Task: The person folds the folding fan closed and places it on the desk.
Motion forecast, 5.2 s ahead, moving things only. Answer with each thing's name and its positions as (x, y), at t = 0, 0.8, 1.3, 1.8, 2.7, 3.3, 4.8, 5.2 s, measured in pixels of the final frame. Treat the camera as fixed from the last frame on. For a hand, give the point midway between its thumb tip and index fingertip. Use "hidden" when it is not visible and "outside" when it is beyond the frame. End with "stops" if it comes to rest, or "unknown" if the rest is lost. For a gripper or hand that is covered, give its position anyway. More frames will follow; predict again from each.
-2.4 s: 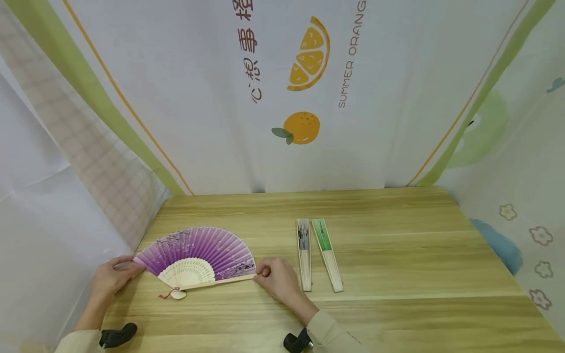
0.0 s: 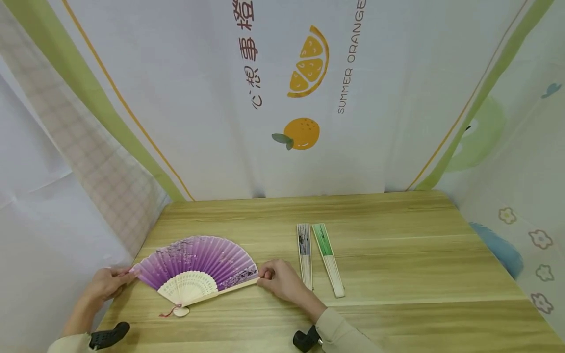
purple folding fan: (194, 270) (194, 268) (199, 258) (203, 262) (206, 257) (222, 225) (287, 193) (302, 195)
left hand: (131, 274) (123, 276) (128, 268) (136, 261) (139, 262) (149, 238) (216, 201) (232, 205)
right hand: (254, 283) (255, 280) (261, 270) (264, 269) (268, 266) (291, 240) (354, 208) (370, 209)

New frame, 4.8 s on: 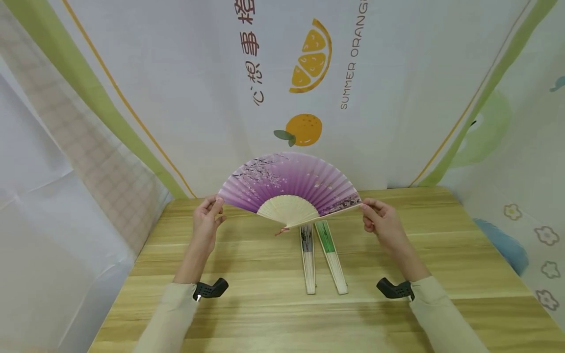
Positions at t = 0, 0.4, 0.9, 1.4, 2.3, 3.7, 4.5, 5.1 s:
purple folding fan: (289, 190) (304, 192) (312, 191) (313, 196) (311, 203) (308, 212) (309, 216) (311, 218)
left hand: (218, 198) (234, 202) (240, 206) (244, 203) (253, 199) (271, 193) (284, 192) (290, 192)
right hand: (357, 206) (373, 207) (383, 209) (380, 204) (368, 197) (339, 187) (326, 187) (318, 187)

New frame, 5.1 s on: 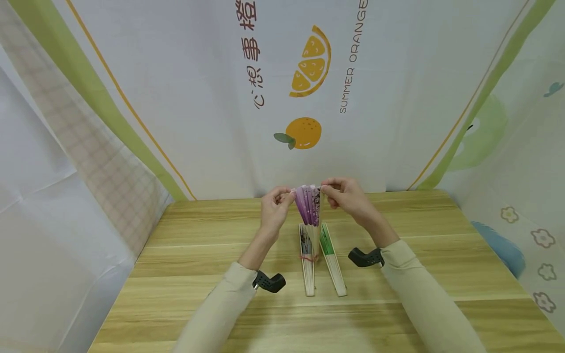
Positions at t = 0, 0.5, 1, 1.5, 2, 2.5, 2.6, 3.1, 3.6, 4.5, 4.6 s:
left hand: (290, 194) (293, 195) (295, 195) (291, 191) (289, 190) (292, 190) (292, 191) (302, 201) (303, 205) stops
right hand: (318, 189) (316, 190) (316, 189) (326, 185) (325, 202) (320, 207) (320, 207) (326, 204) (323, 206) (318, 214) (317, 213)

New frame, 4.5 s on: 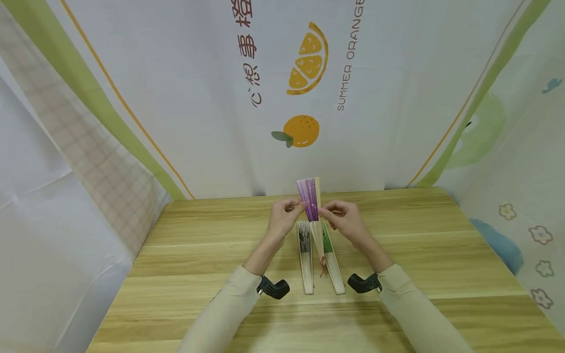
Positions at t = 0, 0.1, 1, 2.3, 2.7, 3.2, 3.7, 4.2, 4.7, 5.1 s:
purple folding fan: (313, 218) (313, 218) (314, 221) (313, 227) (313, 228) (309, 228) (307, 233) (297, 239) (283, 248) (278, 254)
left hand: (303, 205) (303, 206) (303, 209) (303, 215) (304, 215) (305, 215) (303, 220) (290, 228) (277, 236) (270, 242)
right hand: (316, 212) (315, 212) (315, 215) (312, 220) (311, 221) (308, 222) (308, 223) (299, 226) (284, 237) (279, 243)

